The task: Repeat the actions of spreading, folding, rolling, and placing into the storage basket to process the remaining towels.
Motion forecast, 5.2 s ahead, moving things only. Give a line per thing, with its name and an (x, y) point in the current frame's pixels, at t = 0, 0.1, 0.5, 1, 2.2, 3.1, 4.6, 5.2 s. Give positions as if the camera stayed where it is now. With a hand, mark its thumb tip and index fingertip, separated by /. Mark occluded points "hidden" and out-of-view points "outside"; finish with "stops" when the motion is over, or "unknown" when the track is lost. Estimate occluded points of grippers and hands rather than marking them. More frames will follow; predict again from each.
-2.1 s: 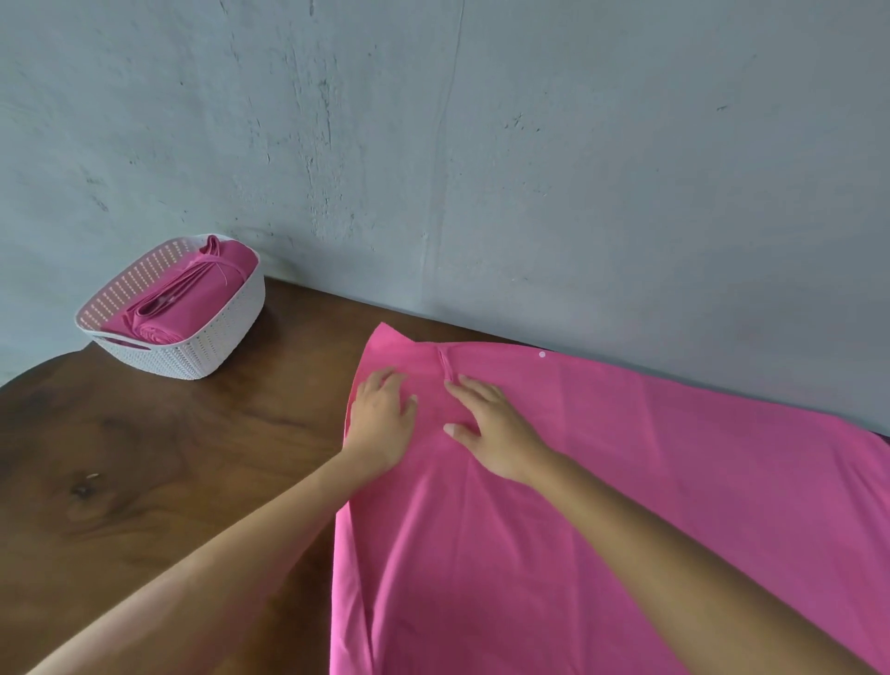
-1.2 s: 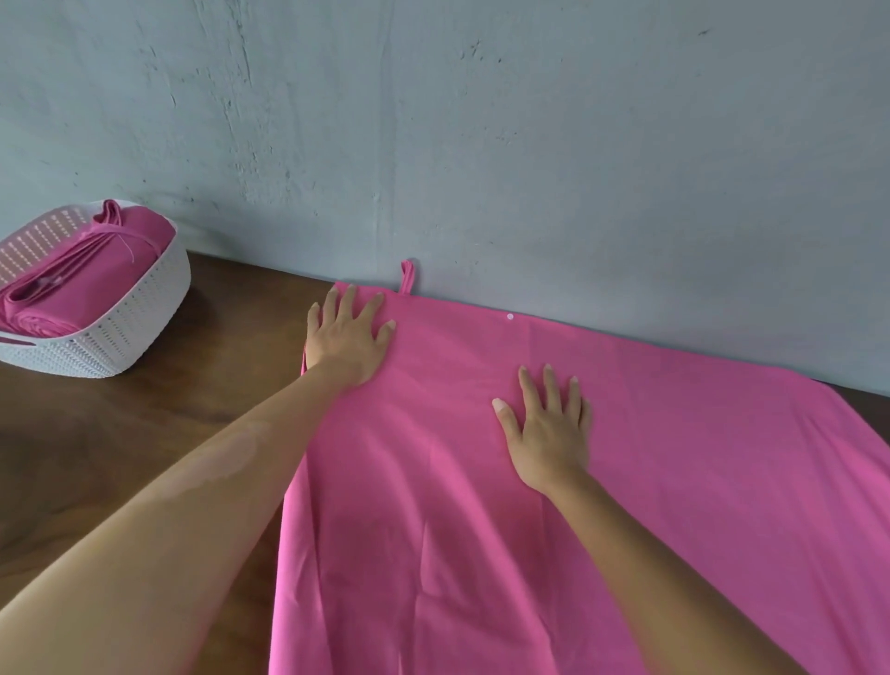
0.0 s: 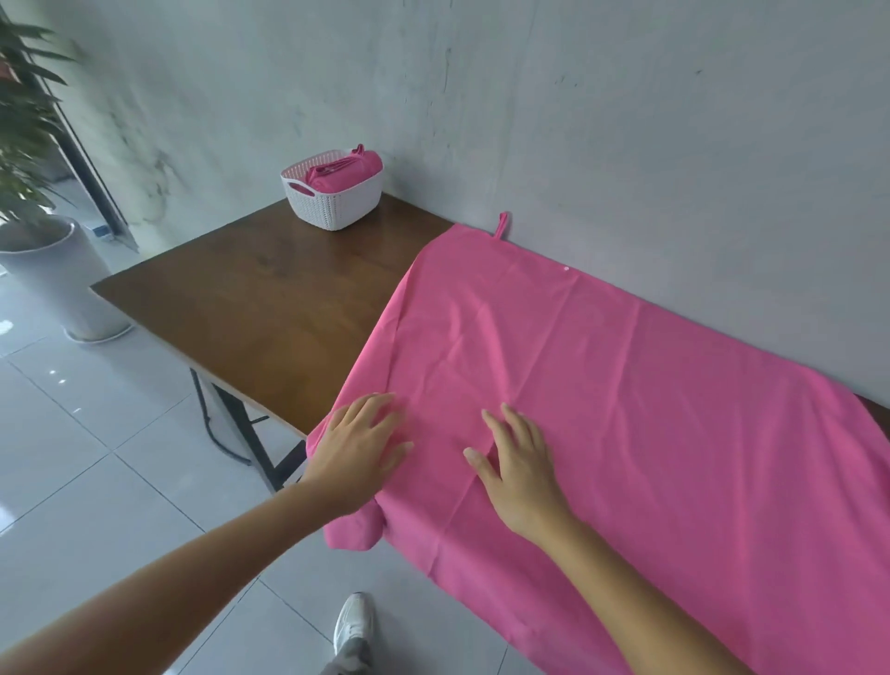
pink towel with hanging loop: (695, 487) (698, 498) (707, 521) (663, 502) (617, 467) (604, 459) (809, 602) (859, 633)
left hand: (409, 444)/(403, 422) (408, 470)/(400, 441) (414, 465)/(365, 434) (301, 430)/(269, 419) (593, 485)/(572, 441) (772, 657)/(736, 574) outside outside
right hand: (472, 447)/(486, 409) (464, 465)/(476, 424) (459, 480)/(470, 445) (458, 483)/(470, 443) (632, 544)/(640, 510) outside outside outside

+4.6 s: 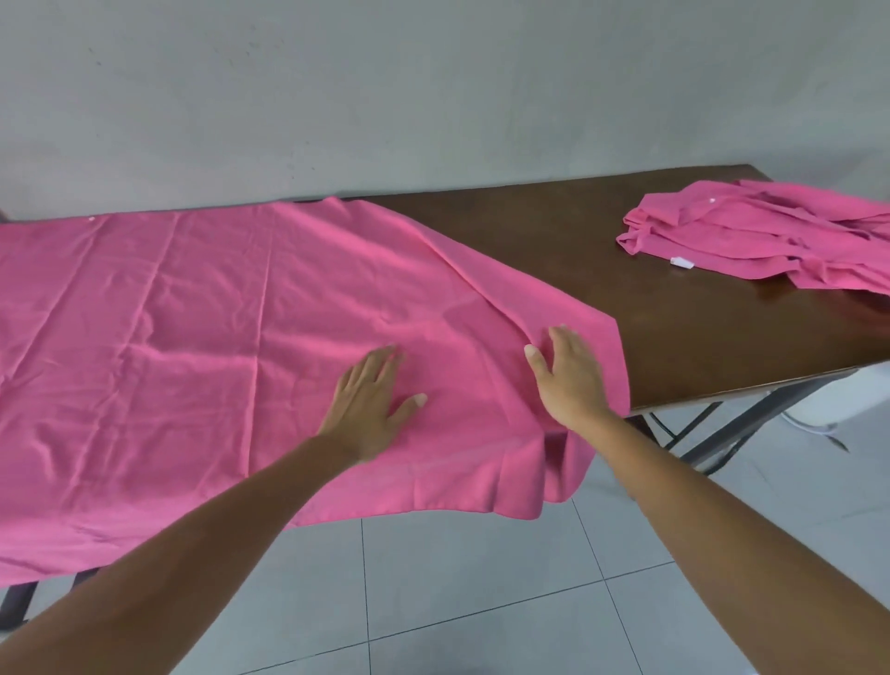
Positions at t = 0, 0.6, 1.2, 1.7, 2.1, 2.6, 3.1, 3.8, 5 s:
pink towel with hanging loop: (243, 362) (290, 357) (299, 339) (338, 317) (332, 319) (338, 322) (353, 315) (296, 331) (260, 349)
left hand: (424, 393)/(400, 352) (464, 401)/(442, 353) (471, 378)/(444, 347) (487, 355)/(452, 315) (486, 356)/(455, 315) (485, 355)/(459, 312) (483, 355)/(461, 311) (455, 323)/(433, 301) (409, 338)/(384, 311)
right hand: (533, 347)/(556, 330) (564, 344)/(580, 319) (572, 333)/(584, 309) (589, 298)/(591, 286) (582, 285)/(583, 291) (585, 252)/(590, 260) (560, 219)/(572, 231) (503, 289)/(505, 292) (529, 286)/(535, 281)

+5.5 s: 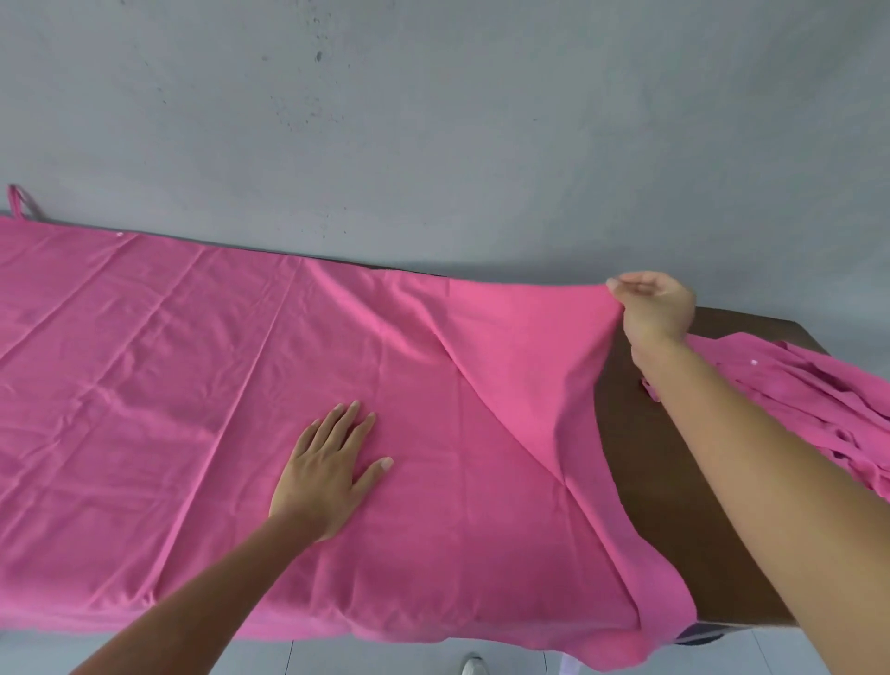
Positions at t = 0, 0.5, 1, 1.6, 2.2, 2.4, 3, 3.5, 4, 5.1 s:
pink towel with hanging loop: (243, 431) (237, 429) (234, 429) (277, 420) (339, 351) (372, 331) (453, 359) (467, 367) (451, 371) (362, 387)
crumpled pile of pink towels: (800, 397) (800, 397) (800, 397) (800, 397) (800, 397) (800, 397) (869, 411) (863, 411) (840, 401) (853, 419)
left hand: (385, 456)/(368, 411) (386, 457)/(369, 411) (439, 404)/(438, 395) (441, 340)/(457, 363) (574, 231)/(570, 240) (618, 247)/(611, 250) (644, 360)/(604, 350) (636, 393)/(616, 362) (627, 395)/(616, 361) (549, 368)/(513, 338)
right hand: (609, 286)/(619, 282) (476, 470)/(473, 467) (453, 469)/(461, 449) (547, 454)/(536, 417) (631, 370)/(630, 381) (642, 385)/(646, 398) (753, 411)/(754, 364) (750, 361)/(774, 352) (683, 342)/(694, 318) (561, 324)/(574, 308)

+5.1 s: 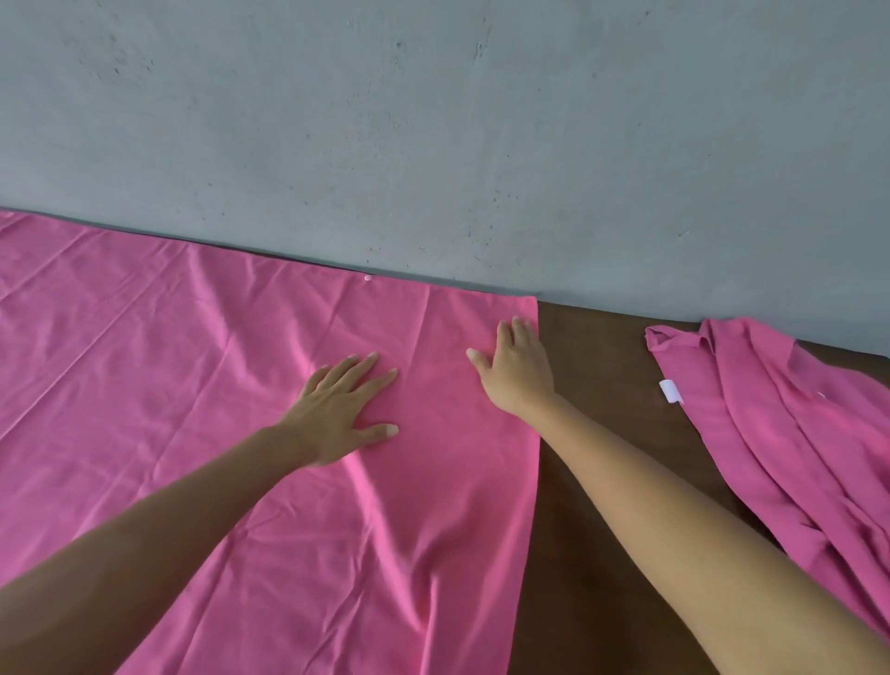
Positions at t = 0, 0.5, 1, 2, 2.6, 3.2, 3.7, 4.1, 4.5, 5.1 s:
pink towel with hanging loop: (181, 418) (160, 425) (134, 467) (60, 523) (132, 512) (280, 554) (289, 507) (224, 527) (82, 557) outside
left hand: (397, 424)/(393, 364) (409, 417)/(399, 361) (362, 563)/(382, 469) outside/(378, 646) (454, 668)/(477, 545) (540, 469)/(557, 466) (546, 465)/(538, 461) (504, 443)/(499, 438) (352, 400)/(340, 417) (210, 395)/(182, 406)
right hand: (474, 346)/(507, 320) (489, 336)/(517, 308) (471, 511)/(506, 454) outside outside outside outside outside outside outside

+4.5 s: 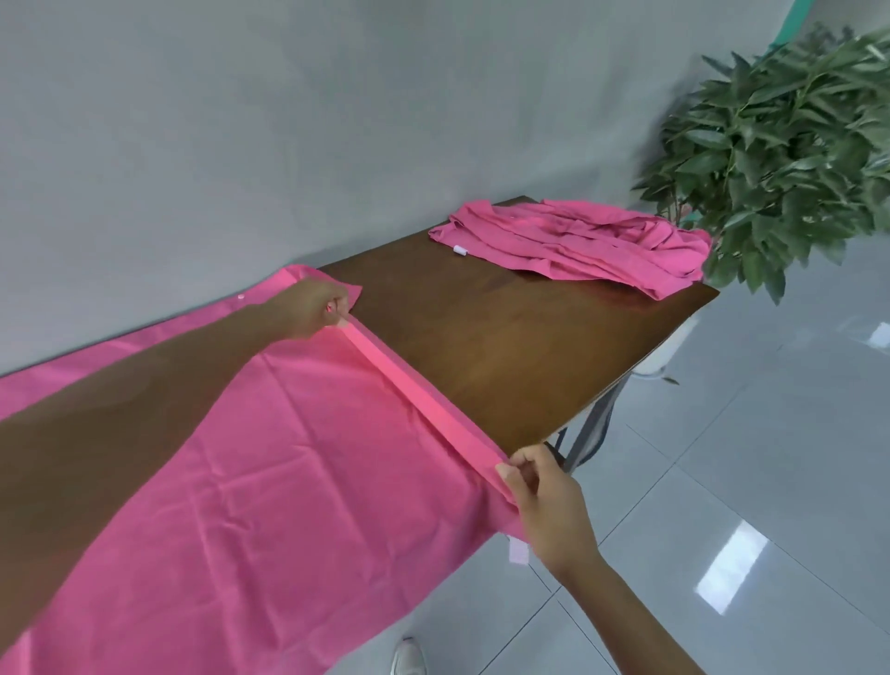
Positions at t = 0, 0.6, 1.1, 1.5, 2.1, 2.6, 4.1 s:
pink towel with hanging loop: (236, 501) (113, 577) outside outside outside outside outside
left hand: (325, 318)/(329, 326) (236, 366)/(227, 377) (171, 408)/(158, 415) (35, 435)/outside outside outside outside
right hand: (500, 466)/(508, 474) (414, 560)/(431, 597) outside outside outside outside unknown

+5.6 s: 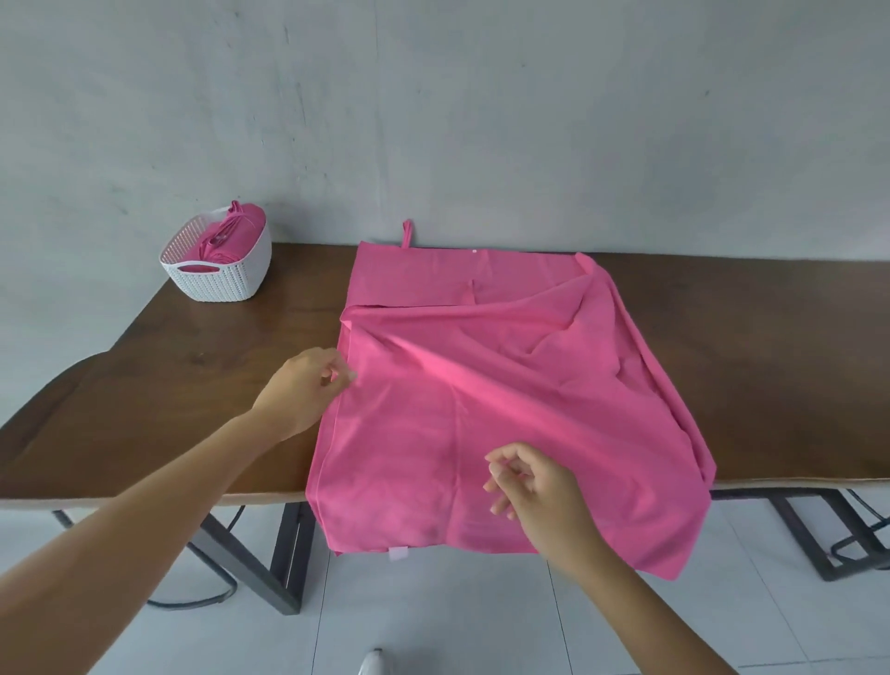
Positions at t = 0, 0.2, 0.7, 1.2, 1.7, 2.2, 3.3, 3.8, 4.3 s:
pink towel with hanging loop: (508, 397) (508, 397) (482, 378) (482, 376) (481, 374) (470, 357) (474, 344) (479, 346) (481, 349)
left hand: (350, 377)/(345, 384) (380, 355)/(376, 359) (451, 298)/(441, 307) (466, 309)/(461, 322) (469, 328)/(470, 326) (426, 282)/(420, 278) (356, 242)/(349, 244) (367, 250)/(363, 252) (365, 253)/(363, 255)
right hand: (498, 466)/(489, 469) (513, 428)/(502, 431) (514, 312)/(512, 315) (505, 306)/(513, 319) (504, 297)/(515, 327) (495, 303)/(499, 293) (542, 244)/(556, 250) (554, 264)/(568, 269) (570, 259)/(593, 283)

